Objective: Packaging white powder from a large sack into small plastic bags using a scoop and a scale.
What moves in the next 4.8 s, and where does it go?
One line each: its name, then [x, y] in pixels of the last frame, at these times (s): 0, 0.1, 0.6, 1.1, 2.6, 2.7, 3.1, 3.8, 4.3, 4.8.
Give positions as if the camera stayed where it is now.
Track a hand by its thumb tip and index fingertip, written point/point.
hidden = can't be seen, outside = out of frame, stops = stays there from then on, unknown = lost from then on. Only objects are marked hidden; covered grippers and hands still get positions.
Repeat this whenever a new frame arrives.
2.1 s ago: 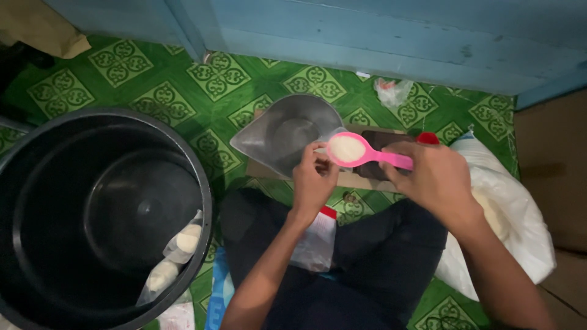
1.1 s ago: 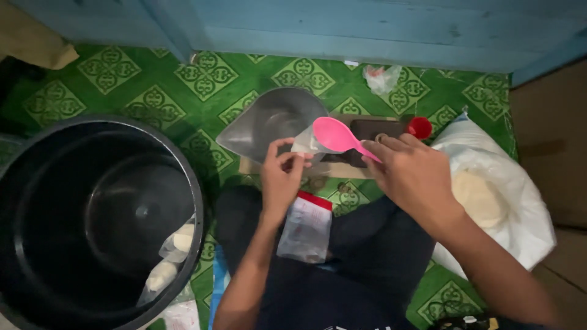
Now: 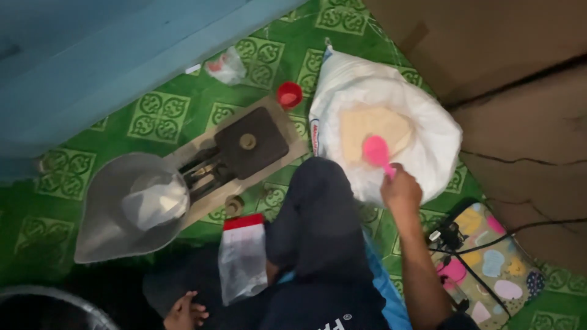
pink plastic scoop: [380, 157] [373, 156] [363, 144] [371, 154] [373, 151] [365, 154] [279, 191] [156, 235] [138, 231] [139, 225]
left hand: [190, 292]/[198, 293] [189, 290]/[198, 292] [188, 293]/[194, 292] [191, 295]/[197, 298] [183, 293]/[196, 289] [178, 296]/[188, 293] [146, 277]/[154, 276] [131, 232]/[114, 219] [142, 237]/[121, 219] [141, 239]/[114, 218]
right hand: [387, 175]/[390, 169] [379, 174]/[380, 171] [365, 158]/[365, 150] [389, 170]/[386, 168] [394, 172]/[395, 162] [387, 174]/[388, 162] [315, 204]/[309, 187] [184, 238]/[182, 216] [165, 235]/[161, 217] [162, 228]/[158, 209]

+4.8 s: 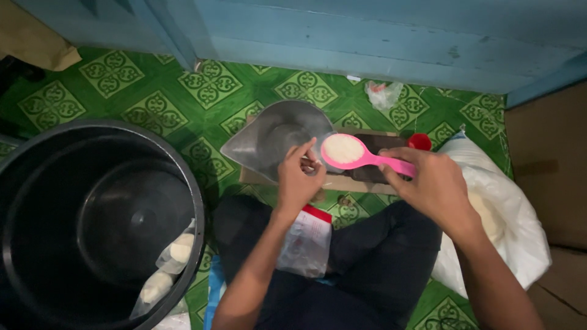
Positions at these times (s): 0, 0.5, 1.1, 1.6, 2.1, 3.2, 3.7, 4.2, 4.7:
pink plastic scoop: [360, 157] [352, 161] [331, 159] [367, 156] [487, 186] [469, 218] [458, 215] [482, 230] [480, 228]
left hand: [318, 168]/[315, 140] [319, 168]/[318, 141] [321, 165]/[318, 138] [313, 162]/[311, 143] [255, 213]/[258, 218] unknown
right hand: [386, 170]/[384, 156] [375, 172]/[374, 159] [349, 174]/[346, 170] [385, 174]/[387, 159] [507, 213]/[512, 202] [475, 253]/[476, 237] [454, 234]/[455, 226] [489, 250]/[487, 246] [493, 252]/[482, 247]

